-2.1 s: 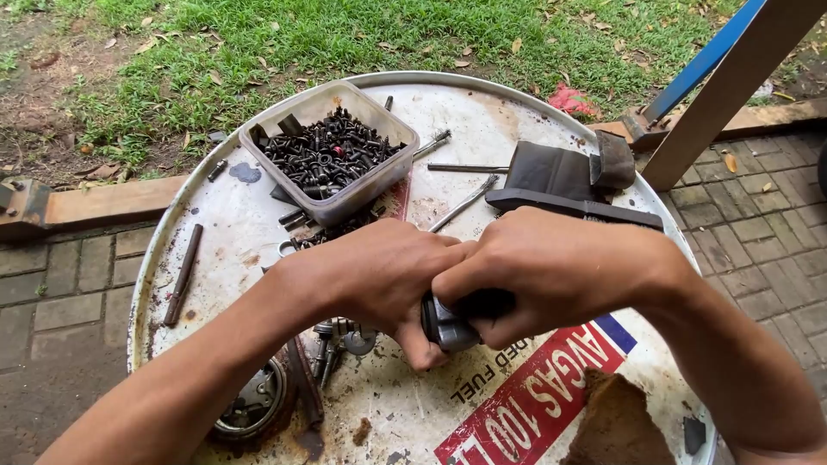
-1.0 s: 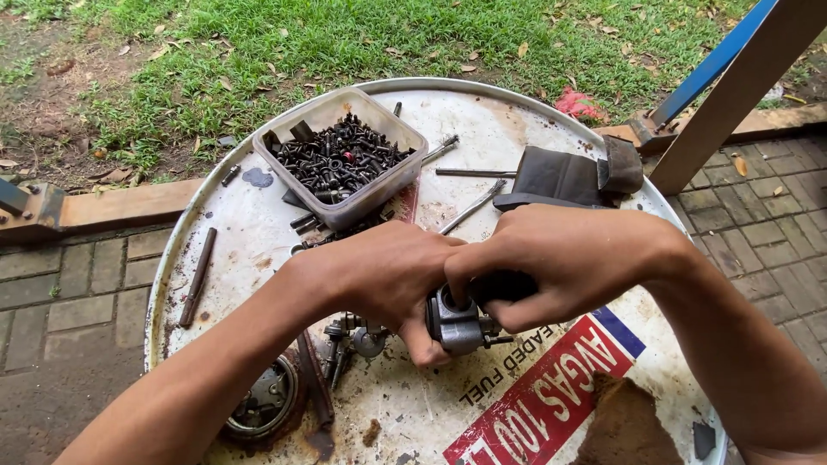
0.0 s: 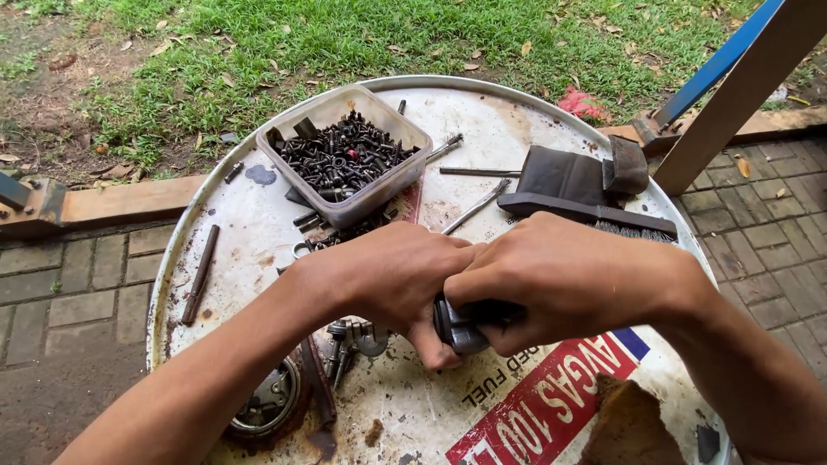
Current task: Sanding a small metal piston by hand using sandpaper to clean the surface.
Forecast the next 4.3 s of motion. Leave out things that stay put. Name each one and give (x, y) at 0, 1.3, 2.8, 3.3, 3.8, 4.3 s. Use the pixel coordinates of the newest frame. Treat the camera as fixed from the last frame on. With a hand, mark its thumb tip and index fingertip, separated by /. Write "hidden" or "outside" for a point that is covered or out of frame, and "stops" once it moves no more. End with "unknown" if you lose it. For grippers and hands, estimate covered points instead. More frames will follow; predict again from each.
dark piece of sandpaper: (491, 311) (492, 300) (489, 304) (519, 284) (498, 308) (498, 317)
left hand: (449, 372)/(483, 281) (450, 368)/(479, 286) (445, 378)/(469, 289) (443, 374)/(454, 299) (448, 367)/(476, 289) (451, 359)/(464, 300)
right hand: (494, 337)/(490, 319) (506, 328)/(489, 318) (485, 334)/(480, 328) (500, 311)/(488, 301) (492, 327)/(492, 303) (489, 338)/(491, 323)

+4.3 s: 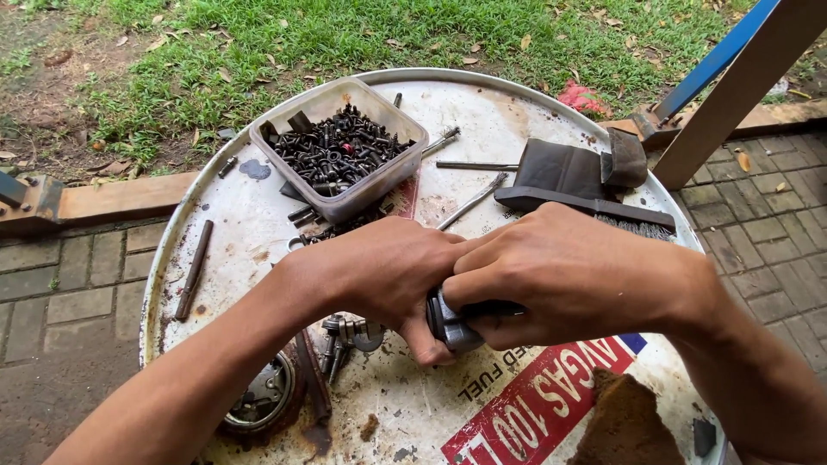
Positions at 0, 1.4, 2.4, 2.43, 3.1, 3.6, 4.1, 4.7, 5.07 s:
dark piece of sandpaper: (492, 309) (497, 288) (492, 297) (497, 292) (484, 306) (507, 280) (504, 286) (511, 294) (499, 311)
left hand: (446, 351)/(459, 292) (443, 372)/(459, 288) (437, 377)/(462, 275) (438, 375)/(459, 276) (435, 376)/(468, 277) (440, 376)/(466, 282) (433, 377)/(483, 270) (438, 370)/(458, 280) (440, 374)/(452, 276)
right hand: (483, 330)/(485, 315) (492, 303)/(469, 295) (462, 325)/(476, 317) (465, 325)/(477, 315) (453, 328)/(480, 312) (487, 314)/(469, 309) (498, 317)/(451, 286) (494, 315)/(493, 296) (488, 329)/(495, 310)

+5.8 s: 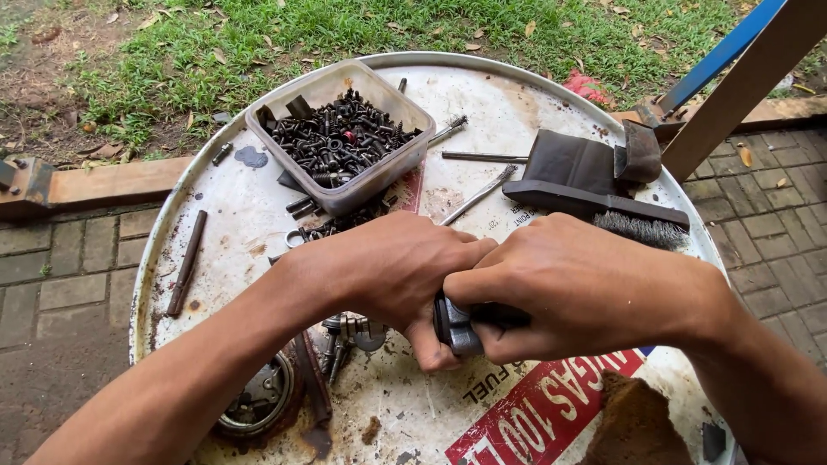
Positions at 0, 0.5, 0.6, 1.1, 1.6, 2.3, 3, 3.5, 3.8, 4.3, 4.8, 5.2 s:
dark piece of sandpaper: (499, 315) (509, 312) (513, 310) (491, 311) (503, 307) (493, 306) (498, 315) (514, 305) (511, 308) (504, 299) (520, 297) (515, 285)
left hand: (443, 355)/(467, 277) (446, 367)/(462, 274) (449, 370)/(462, 274) (441, 362)/(472, 278) (448, 375)/(481, 278) (445, 369)/(484, 279) (441, 378)/(473, 280) (446, 384)/(472, 278) (446, 378)/(480, 277) (448, 384)/(484, 280) (447, 382)/(475, 282) (445, 375)/(455, 295)
right hand: (495, 331)/(498, 316) (499, 341)/(488, 317) (506, 341)/(489, 311) (485, 328)/(497, 315) (490, 330)/(494, 321) (479, 333)/(490, 319) (490, 335)/(501, 319) (512, 334)/(505, 324) (506, 336)/(503, 323) (479, 338)/(493, 326) (509, 315)/(489, 314) (496, 336)/(466, 304)

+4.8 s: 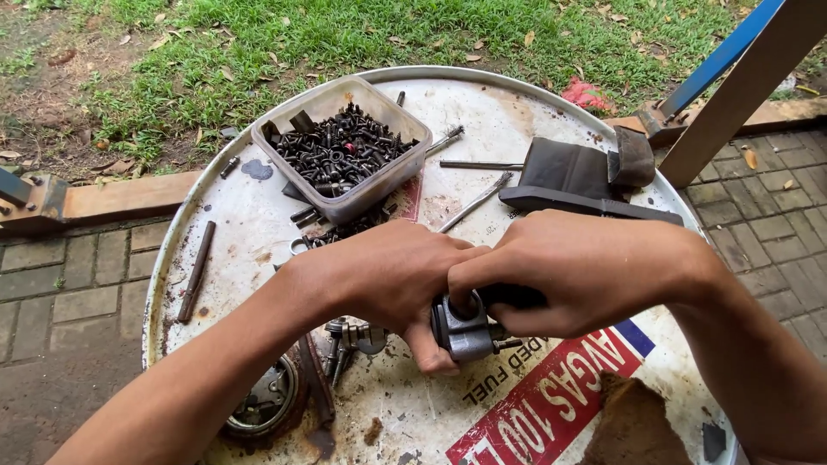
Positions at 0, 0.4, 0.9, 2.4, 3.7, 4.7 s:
left hand: (446, 382)/(473, 285) (444, 375)/(454, 298) (455, 381)/(478, 281) (474, 376)/(467, 282) (476, 379)/(470, 283) (479, 379)/(475, 281)
right hand: (503, 315)/(484, 314) (490, 334)/(462, 304) (487, 339)/(494, 306) (514, 328)/(504, 309) (506, 327)/(498, 312) (508, 330)/(502, 320)

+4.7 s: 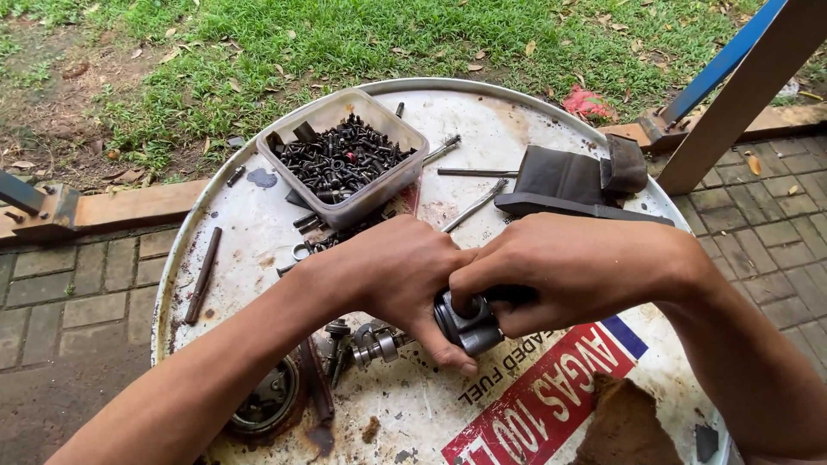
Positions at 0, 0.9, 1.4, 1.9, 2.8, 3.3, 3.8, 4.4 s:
dark piece of sandpaper: (512, 294) (512, 293) (499, 315) (491, 317) (505, 310) (492, 310) (500, 307) (501, 311)
left hand: (470, 376)/(468, 284) (462, 374)/(454, 303) (466, 375)/(451, 284) (466, 380)/(461, 289) (466, 377)/(457, 291) (466, 380)/(454, 292) (467, 380)/(470, 286) (466, 378)/(458, 291)

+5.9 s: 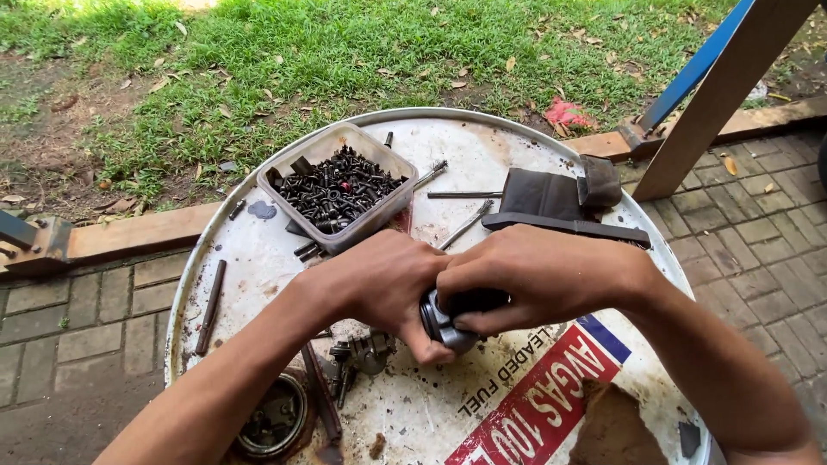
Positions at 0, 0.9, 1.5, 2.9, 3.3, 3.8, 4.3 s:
dark piece of sandpaper: (478, 301) (479, 262) (479, 258) (467, 259) (473, 264) (473, 267) (480, 266)
left hand: (449, 373)/(451, 292) (449, 322)/(447, 245) (449, 317)/(440, 247) (449, 324)/(446, 245) (451, 324)/(448, 245) (456, 319)/(444, 251) (453, 323)/(442, 251)
right hand: (460, 325)/(469, 312) (468, 276)/(449, 263) (464, 275)/(449, 266) (455, 276)/(435, 238) (468, 274)/(444, 256) (460, 279)/(445, 264) (462, 279)/(450, 268)

